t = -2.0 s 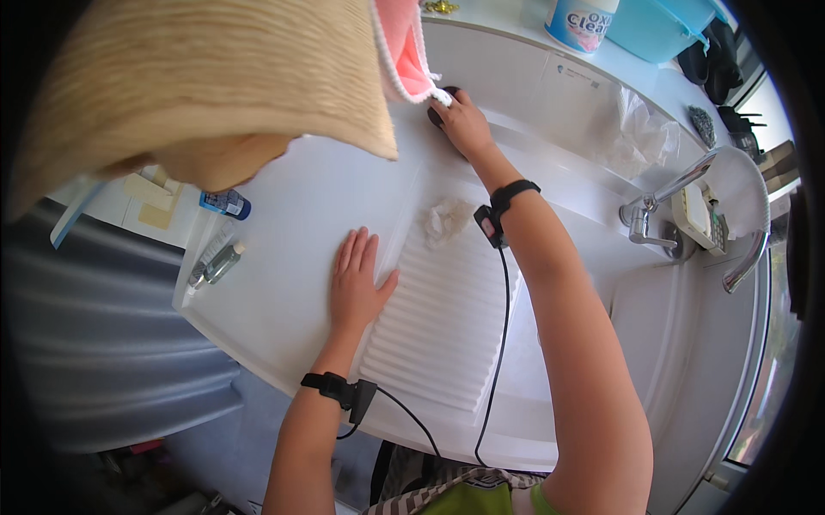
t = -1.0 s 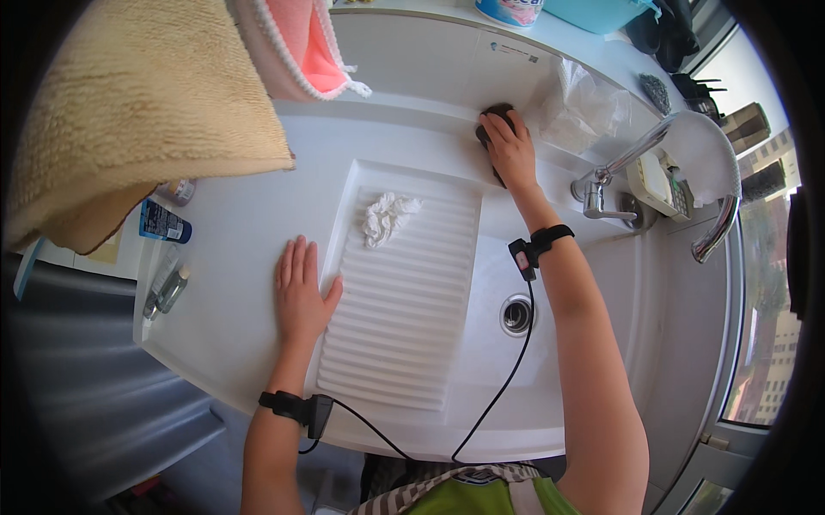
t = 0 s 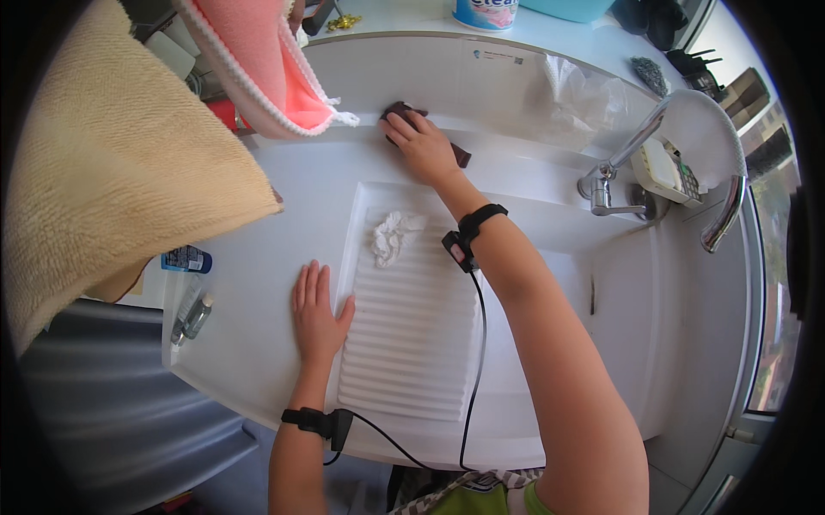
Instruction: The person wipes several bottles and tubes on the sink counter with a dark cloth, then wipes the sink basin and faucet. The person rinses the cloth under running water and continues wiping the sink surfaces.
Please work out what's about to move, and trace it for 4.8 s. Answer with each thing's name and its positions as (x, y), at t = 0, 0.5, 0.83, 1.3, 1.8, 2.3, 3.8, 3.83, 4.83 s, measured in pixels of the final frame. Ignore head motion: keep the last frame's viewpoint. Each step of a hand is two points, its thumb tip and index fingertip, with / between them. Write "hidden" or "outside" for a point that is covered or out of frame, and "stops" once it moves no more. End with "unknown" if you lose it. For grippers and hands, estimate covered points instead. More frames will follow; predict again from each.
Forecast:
dark brown cloth: (407, 121) (527, 143) (580, 160) (565, 172) (442, 154) hidden (538, 304) (536, 304) (449, 189)
crumpled white tissue: (393, 236) (393, 236) (393, 236) (393, 236) (393, 236) hidden (414, 236) (415, 239) (294, 299)
right hand: (404, 143)/(385, 123) (530, 155)/(520, 129) (556, 169)/(562, 147) (550, 175)/(554, 170) (437, 167)/(429, 154) (343, 171)/(327, 155) (562, 275)/(537, 261) (558, 275)/(535, 262) (454, 213)/(447, 196)

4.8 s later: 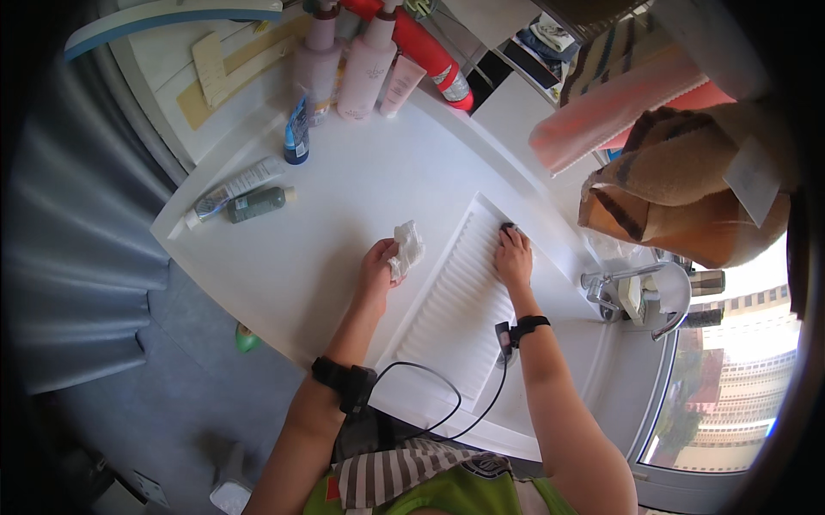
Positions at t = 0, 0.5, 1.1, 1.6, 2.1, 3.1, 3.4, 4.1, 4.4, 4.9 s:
dark brown cloth: (508, 230) (529, 263) (499, 229) (538, 276) (505, 232) (488, 212) (499, 219) (522, 267) (521, 250) (487, 220)
right hand: (502, 248)/(502, 233) (534, 246)/(542, 237) (504, 240)/(501, 229) (543, 271)/(554, 263) (501, 246)/(502, 223) (480, 222)/(481, 205) (491, 235)/(491, 219) (519, 265)/(525, 246) (521, 256)/(526, 240) (488, 219)/(495, 214)

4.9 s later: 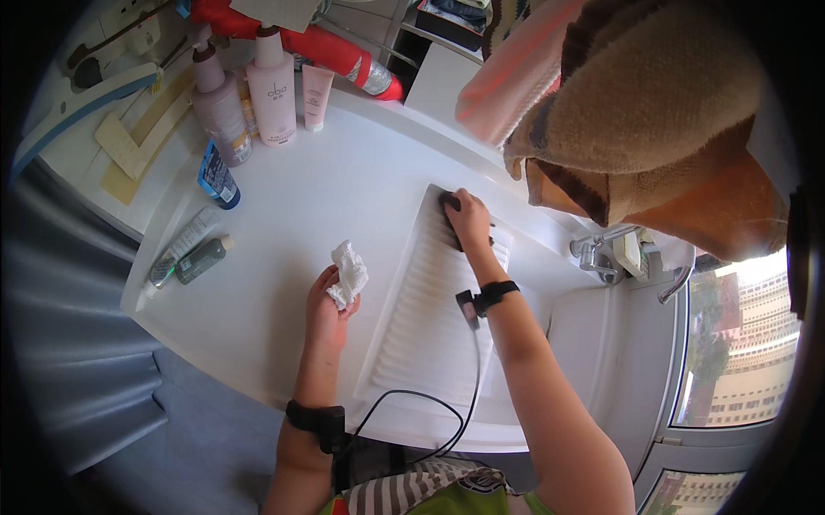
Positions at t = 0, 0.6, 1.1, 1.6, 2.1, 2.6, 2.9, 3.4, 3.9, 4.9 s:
dark brown cloth: (451, 210) (473, 220) (498, 238) (485, 217) (435, 223) (404, 294) (450, 233) (405, 315) (400, 378) (548, 358)
crumpled white tissue: (347, 274) (365, 268) (354, 271) (363, 266) (351, 258) (349, 262) (356, 264) (346, 252) (302, 335) (355, 373)
left hand: (341, 272)/(350, 270) (349, 269)/(358, 265) (342, 270)/(352, 272) (348, 267)/(357, 265) (339, 263)/(348, 258) (337, 264)/(345, 261) (341, 267)/(353, 263) (333, 263)/(344, 261) (283, 347)/(290, 336) (346, 386)/(346, 381)
right hand: (452, 209)/(459, 201) (468, 211)/(475, 205) (497, 223)/(507, 224) (484, 206)/(489, 194) (425, 243)/(426, 226) (412, 321)/(401, 308) (441, 212)/(435, 199) (399, 345)/(394, 329) (397, 409)/(392, 401) (576, 351)/(562, 337)

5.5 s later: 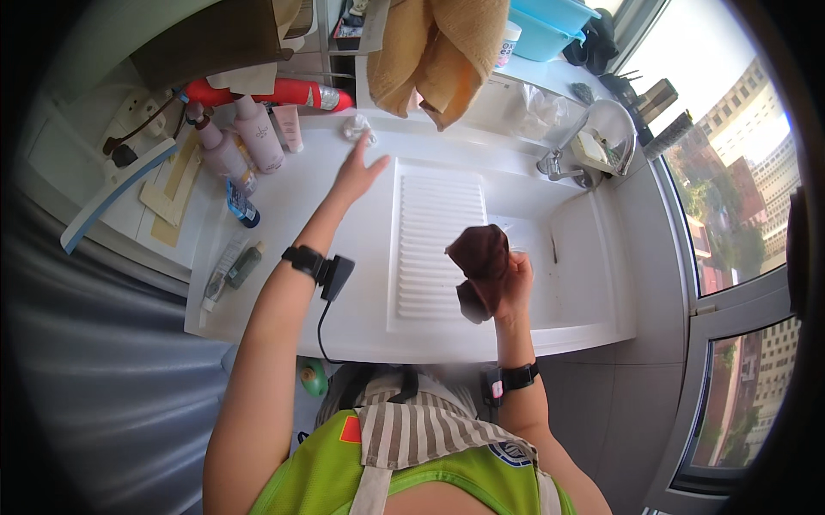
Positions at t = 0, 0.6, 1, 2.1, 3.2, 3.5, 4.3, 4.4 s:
dark brown cloth: (480, 264) (418, 260) (428, 228) (366, 317) (381, 210) (373, 194) (348, 169) (333, 180)
left hand: (380, 156)/(370, 136) (409, 276)/(393, 245) (406, 300)/(402, 267) (278, 316)/(256, 306) (274, 319)/(256, 309) stops
right hand: (511, 255)/(490, 234) (447, 257)/(443, 229) (458, 198)/(423, 200) (379, 318)/(345, 308) (393, 192)/(380, 188) (372, 179)/(372, 171) (343, 174)/(343, 152) (330, 186)/(325, 163)

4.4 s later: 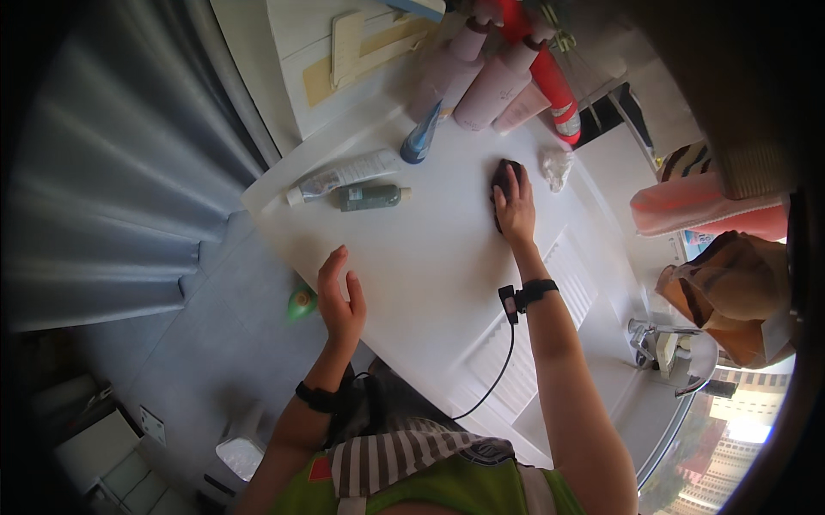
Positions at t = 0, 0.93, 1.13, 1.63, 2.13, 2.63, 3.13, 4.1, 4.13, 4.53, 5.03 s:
dark brown cloth: (504, 187) (525, 431) (529, 397) (404, 303) (545, 436) (488, 339) (546, 398) (616, 420) (615, 419) (621, 391) (618, 403)
left hand: (350, 274)/(343, 255) (259, 287)/(253, 273) (281, 265)/(277, 250) (339, 275)/(339, 257) (413, 305)/(425, 281) (408, 307)/(417, 284) (411, 305)/(417, 282) (599, 430)/(633, 398) (605, 430)/(631, 400) (624, 401)/(623, 389) (618, 413)/(614, 394)
right hand: (497, 189)/(511, 166) (534, 436)/(524, 436) (532, 406)/(529, 396) (403, 334)/(398, 311) (548, 443)/(555, 429) (488, 359)/(493, 339) (557, 397)/(555, 381) (643, 409)/(636, 401) (646, 407)/(638, 400) (625, 393)/(630, 379) (648, 393)/(641, 388)

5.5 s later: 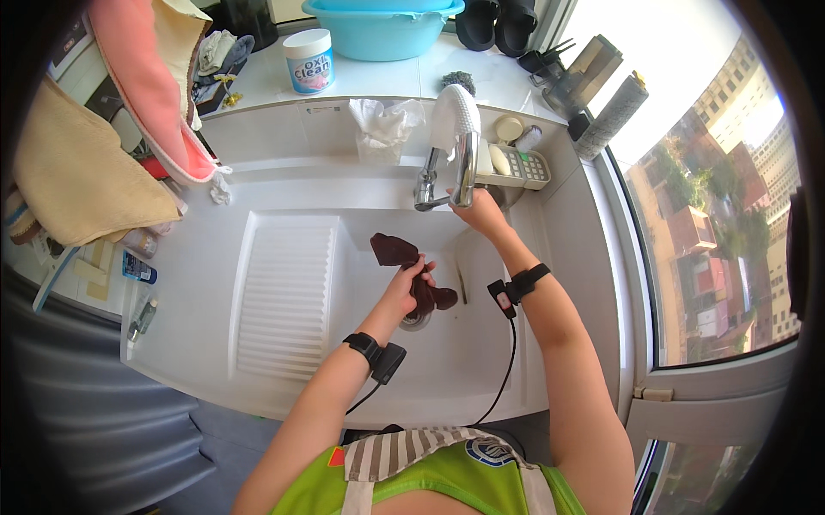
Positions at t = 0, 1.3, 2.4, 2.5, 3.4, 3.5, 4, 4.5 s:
dark brown cloth: (412, 273) (427, 266) (425, 277) (425, 278) (410, 260) (413, 264) (420, 273) (420, 284)
left hand: (423, 257)/(424, 261) (428, 246)/(427, 244) (426, 257)/(417, 260) (425, 257)/(417, 260) (418, 246)/(417, 243) (415, 257)/(413, 251) (402, 251)/(421, 258) (410, 265)/(409, 266)
right hand: (454, 205)/(454, 196) (451, 209)/(450, 202) (454, 205)/(453, 199) (453, 205)/(453, 199) (436, 253)/(425, 254) (431, 260)/(423, 256) (410, 273)/(412, 262) (432, 267)/(421, 279)

